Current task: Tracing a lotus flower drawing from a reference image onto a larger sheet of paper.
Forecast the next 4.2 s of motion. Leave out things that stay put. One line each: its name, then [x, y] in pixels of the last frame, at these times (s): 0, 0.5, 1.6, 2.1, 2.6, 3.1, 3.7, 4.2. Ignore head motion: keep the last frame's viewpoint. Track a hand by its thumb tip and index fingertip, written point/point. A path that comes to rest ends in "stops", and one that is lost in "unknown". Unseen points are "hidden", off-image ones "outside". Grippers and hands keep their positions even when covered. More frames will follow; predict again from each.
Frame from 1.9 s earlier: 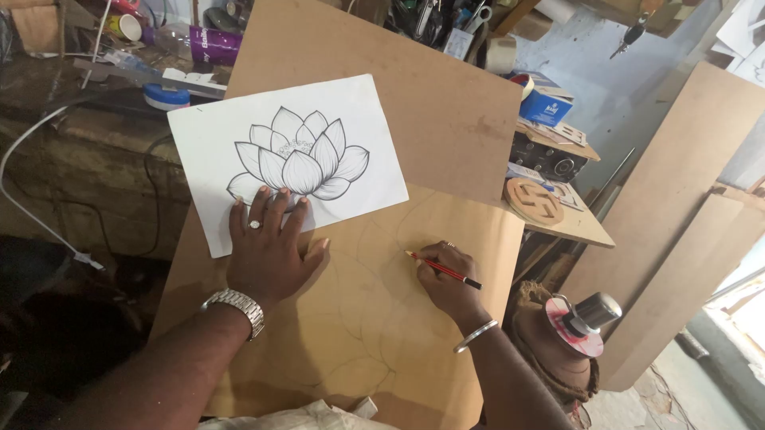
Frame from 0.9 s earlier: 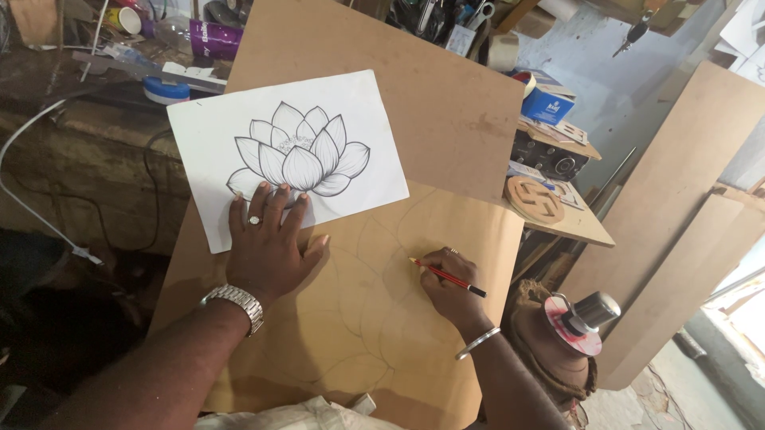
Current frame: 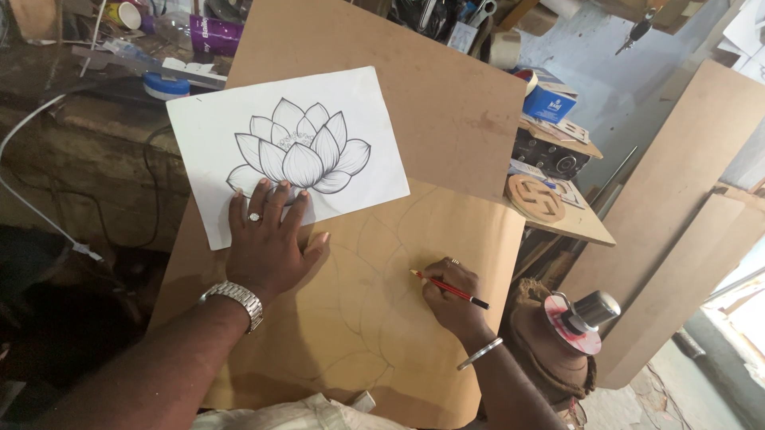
red pencil with black end: [451, 290] [450, 302] [435, 340] [369, 390] [439, 320] [423, 307] [423, 308] [428, 287]
small white eraser: hidden hidden hidden hidden [421, 294] [412, 284] [412, 284] [413, 262]
left hand: [322, 237]/[300, 194] [322, 238]/[301, 194] [323, 237]/[301, 195] [322, 238]/[301, 196] [322, 236]/[302, 195] [331, 252]/[312, 197] stops
right hand: [428, 280]/[429, 276] [430, 294]/[428, 290] [418, 336]/[409, 329] [376, 418]/[364, 405] [425, 309]/[429, 296] [416, 299]/[415, 288] [418, 297]/[417, 284] [423, 277]/[421, 265]

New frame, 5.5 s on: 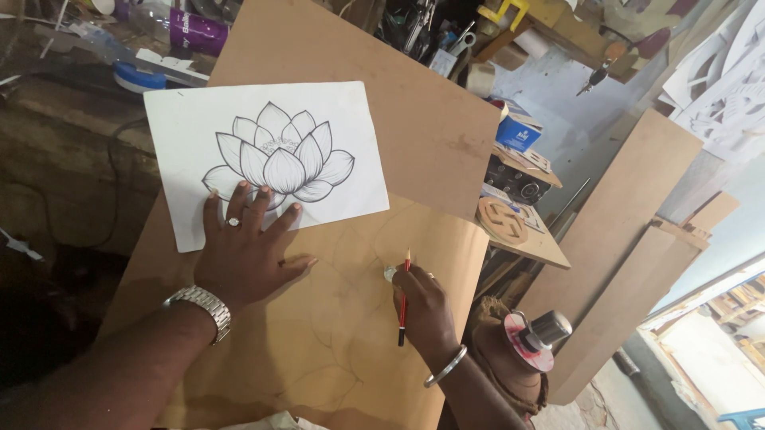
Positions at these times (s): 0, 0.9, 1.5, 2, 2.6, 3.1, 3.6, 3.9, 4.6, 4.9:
red pencil with black end: [404, 299] [418, 314] [370, 393] [418, 344] stops
small white eraser: [390, 275] [401, 285] [338, 387] hidden hidden hidden hidden hidden hidden hidden
right hand: [397, 289]/[396, 280] [403, 299]/[410, 288] [348, 395]/[353, 386] [400, 324]/[400, 314] [397, 324]/[399, 319] stops

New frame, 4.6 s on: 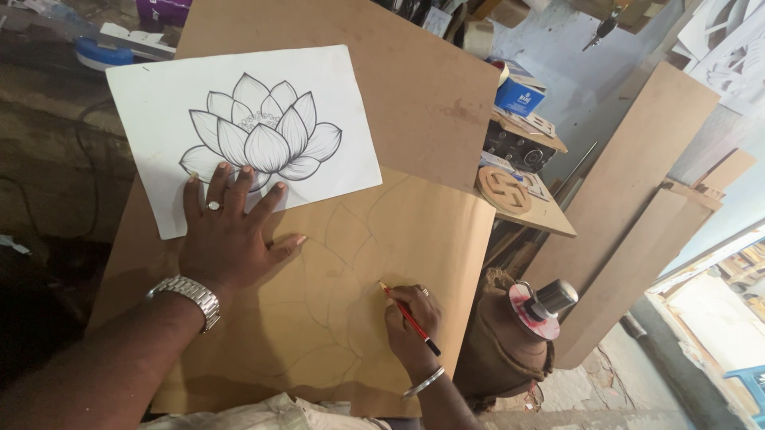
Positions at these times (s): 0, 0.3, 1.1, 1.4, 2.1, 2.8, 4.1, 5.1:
red pencil with black end: [410, 319] [408, 321] [370, 386] [365, 377] [366, 369] stops
white sheet with lotus drawing: [247, 139] [247, 139] [249, 139] [252, 147] [244, 170] [245, 174] [241, 166] [241, 165]
left hand: [300, 243]/[279, 188] [300, 244]/[277, 188] [293, 234]/[275, 186] [285, 228]/[268, 190] [275, 252]/[264, 215] [272, 253]/[263, 216] [271, 254]/[260, 211] [270, 253]/[259, 211]
right hand: [395, 303]/[394, 295] [394, 304]/[393, 300] [345, 386]/[351, 372] [346, 385]/[351, 369] [349, 376]/[352, 363] stops

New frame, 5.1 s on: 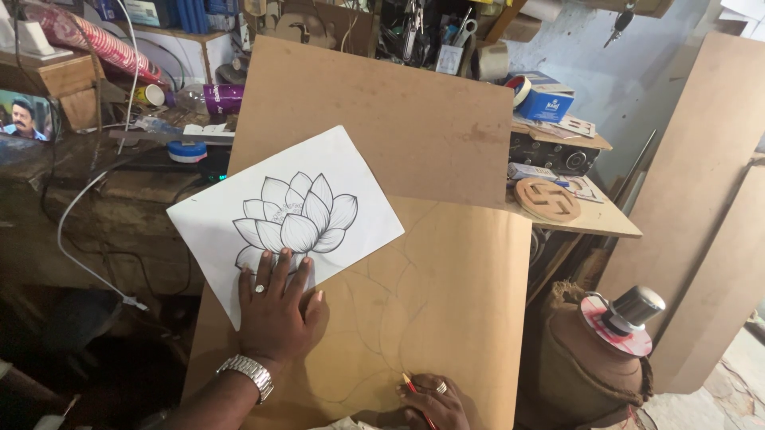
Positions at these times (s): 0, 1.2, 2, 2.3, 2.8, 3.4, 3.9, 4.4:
red pencil with black end: [420, 401] [411, 381] [406, 396] [414, 401] [416, 401] [421, 409] [411, 396] [410, 394]
right hand: [405, 407]/[407, 398] [422, 406]/[414, 398] [424, 386]/[415, 385] [410, 420]/[410, 405] [412, 416]/[407, 399] [418, 417]/[406, 404] [408, 417]/[404, 397] [415, 398]/[408, 380]

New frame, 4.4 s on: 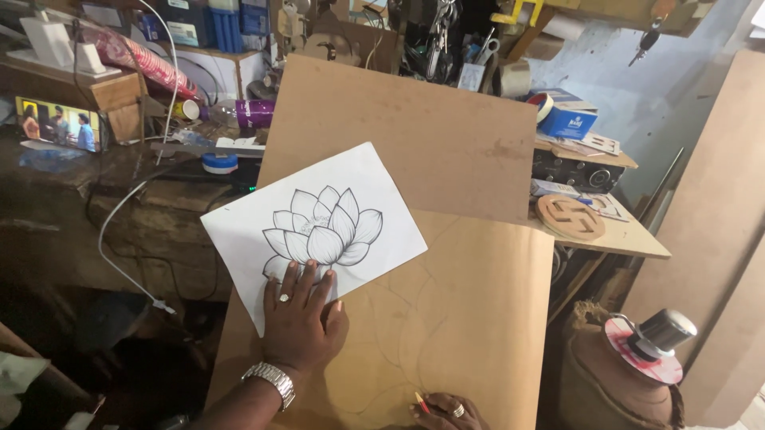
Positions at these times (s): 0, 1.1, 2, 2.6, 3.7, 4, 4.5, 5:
red pencil with black end: [426, 408] [493, 250] [481, 270] [479, 276] [485, 270] [492, 263] [490, 283] [470, 327]
right hand: [431, 413]/[424, 394] [475, 244]/[472, 239] [463, 268]/[459, 263] [466, 271]/[464, 267] [464, 268]/[463, 263] [472, 259]/[471, 254] [472, 283]/[470, 277] [458, 325]/[453, 316]

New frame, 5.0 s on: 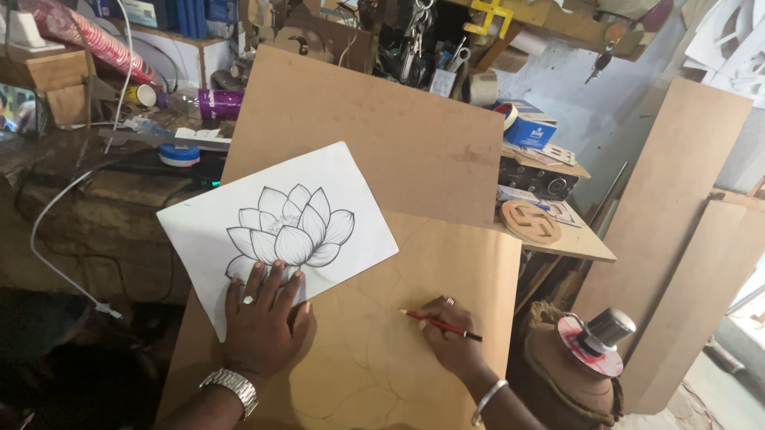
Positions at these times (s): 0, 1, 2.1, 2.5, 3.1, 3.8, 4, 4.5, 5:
red pencil with black end: [441, 325] [420, 269] [416, 284] [419, 273] [426, 275] [435, 277] [436, 272] [428, 290] [397, 303]
white sheet with lotus drawing: [279, 236] [281, 195] stops
left hand: [304, 307]/[297, 275] [308, 260]/[300, 227] stops
right hand: [430, 324]/[425, 315] [404, 270]/[403, 260] [403, 285]/[401, 280] [407, 271]/[406, 266] [415, 273]/[412, 268] [424, 278]/[421, 274] [425, 272]/[423, 267] [419, 292]/[415, 288] [382, 302]/[381, 297]

